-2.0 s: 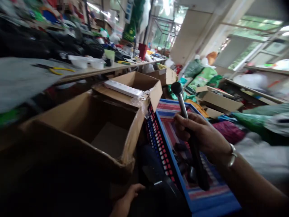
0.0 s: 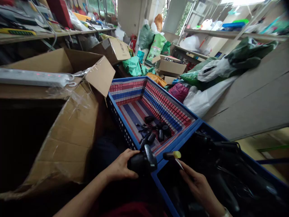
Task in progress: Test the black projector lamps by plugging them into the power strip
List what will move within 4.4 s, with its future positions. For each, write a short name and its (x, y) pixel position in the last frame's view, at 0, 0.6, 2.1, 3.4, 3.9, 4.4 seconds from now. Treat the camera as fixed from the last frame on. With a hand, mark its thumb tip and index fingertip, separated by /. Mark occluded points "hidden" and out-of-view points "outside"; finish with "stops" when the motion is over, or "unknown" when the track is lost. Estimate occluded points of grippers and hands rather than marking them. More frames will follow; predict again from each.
small mallet with yellow tip: (181, 167) (174, 161) (177, 165) (145, 139) (212, 133) outside
black projector lamp: (143, 162) (137, 156) (143, 163) (128, 160) (173, 172) (265, 197)
left hand: (136, 177)/(141, 153) (125, 148)/(133, 156) (135, 178)/(142, 155) (130, 182)/(123, 150) unknown
right hand: (181, 171)/(177, 159) (174, 165)/(170, 156) (181, 172)/(177, 158) (141, 148)/(139, 140) unknown

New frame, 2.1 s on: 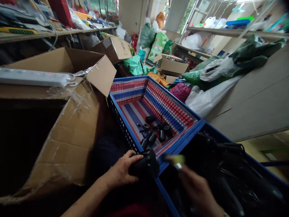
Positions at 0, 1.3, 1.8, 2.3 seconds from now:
small mallet with yellow tip: (181, 169) (148, 142) (220, 139) outside
black projector lamp: (144, 166) (130, 164) (178, 179) (283, 213)
left hand: (136, 182)/(143, 158) (132, 187)/(125, 153) unknown
right hand: (185, 176)/(180, 162) (144, 152)/(142, 142) unknown

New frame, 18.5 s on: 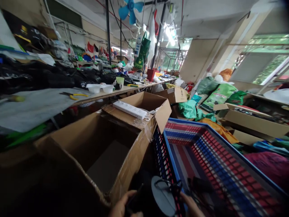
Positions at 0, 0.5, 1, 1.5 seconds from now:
black projector lamp: hidden hidden (126, 145) (121, 132)

